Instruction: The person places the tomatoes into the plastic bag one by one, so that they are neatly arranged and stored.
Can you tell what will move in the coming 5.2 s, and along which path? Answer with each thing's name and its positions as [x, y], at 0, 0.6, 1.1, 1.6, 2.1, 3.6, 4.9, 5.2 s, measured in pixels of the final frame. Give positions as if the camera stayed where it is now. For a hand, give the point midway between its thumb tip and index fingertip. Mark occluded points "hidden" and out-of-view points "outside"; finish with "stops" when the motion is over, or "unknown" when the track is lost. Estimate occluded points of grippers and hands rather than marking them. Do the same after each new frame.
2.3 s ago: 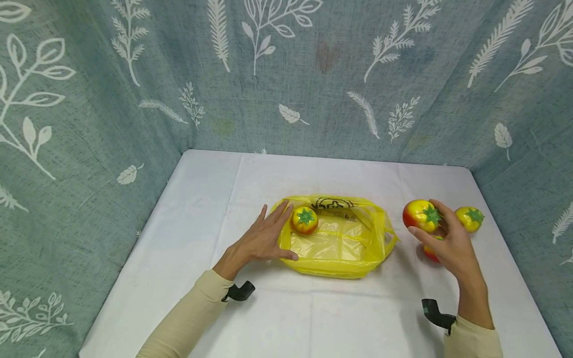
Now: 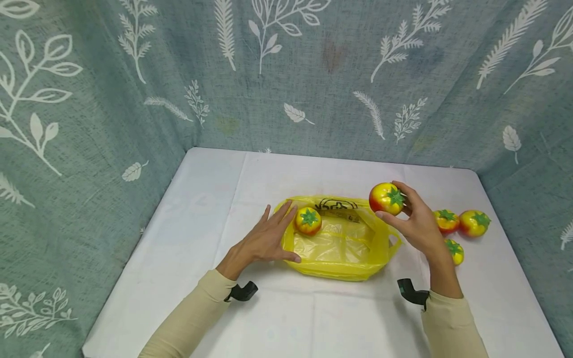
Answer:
red and yellow tomato: [387, 199] [375, 195] [365, 193] [357, 192] [349, 192] [335, 210] [333, 219] [333, 220]
right hand: [374, 197] [361, 193] [352, 191] [345, 189] [337, 190] [322, 209] [319, 219] [318, 220]

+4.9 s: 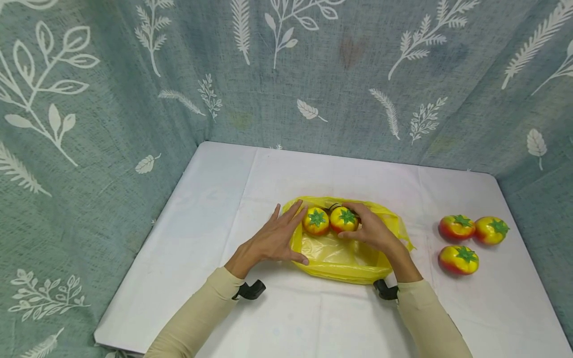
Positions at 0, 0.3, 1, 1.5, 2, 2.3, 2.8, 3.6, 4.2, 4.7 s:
right hand: [329, 218] [329, 219] [328, 221] [329, 220] [332, 215] [331, 215] [337, 210] [394, 187] [459, 183] [501, 194]

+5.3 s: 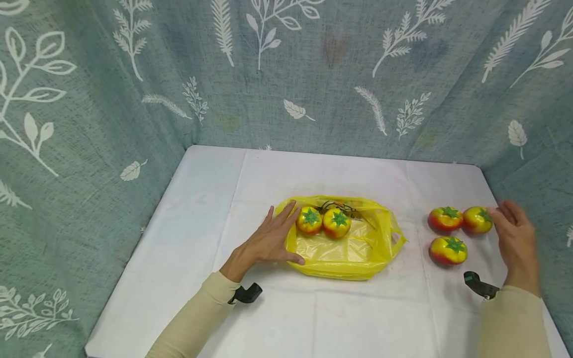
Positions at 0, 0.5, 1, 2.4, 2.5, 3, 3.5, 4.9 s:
red and yellow tomato: [477, 221] [477, 221] [478, 221] [483, 217] [483, 216] [478, 199] [456, 182] [386, 186]
right hand: [484, 205] [476, 210] [472, 213] [477, 212] [477, 209] [470, 193] [447, 176] [374, 182]

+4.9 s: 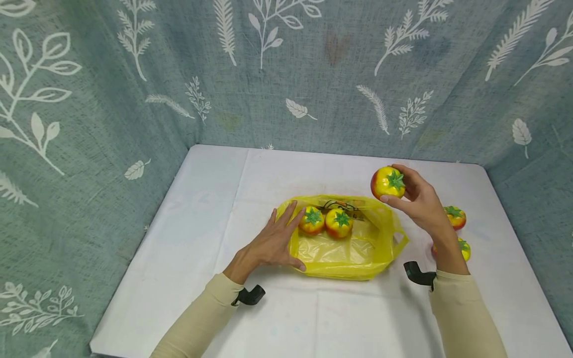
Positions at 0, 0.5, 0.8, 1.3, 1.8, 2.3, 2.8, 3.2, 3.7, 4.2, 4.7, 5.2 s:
red and yellow tomato: [388, 184] [359, 189] [343, 196] [326, 205] [314, 225] [310, 239] [310, 241] [310, 248] stops
right hand: [376, 181] [346, 187] [331, 194] [312, 203] [300, 225] [295, 239] [295, 242] [296, 247] [296, 251] [296, 250] [296, 251] [301, 243]

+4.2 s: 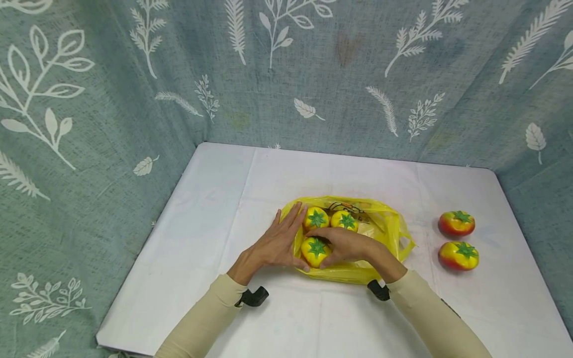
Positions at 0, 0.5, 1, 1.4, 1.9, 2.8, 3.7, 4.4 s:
right hand: [301, 251] [302, 251] [307, 244] [319, 229] [343, 224] [395, 223] [416, 231] [431, 237]

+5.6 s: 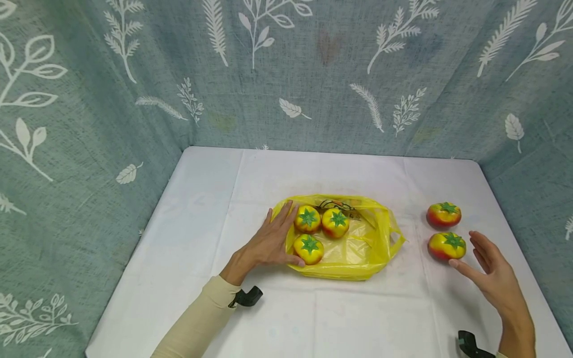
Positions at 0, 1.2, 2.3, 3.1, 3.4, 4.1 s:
red and yellow tomato: [447, 247] [447, 247] [446, 243] [440, 231] [436, 226] [422, 216]
right hand: [450, 243] [443, 244] [438, 239] [433, 227] [430, 222] [412, 213]

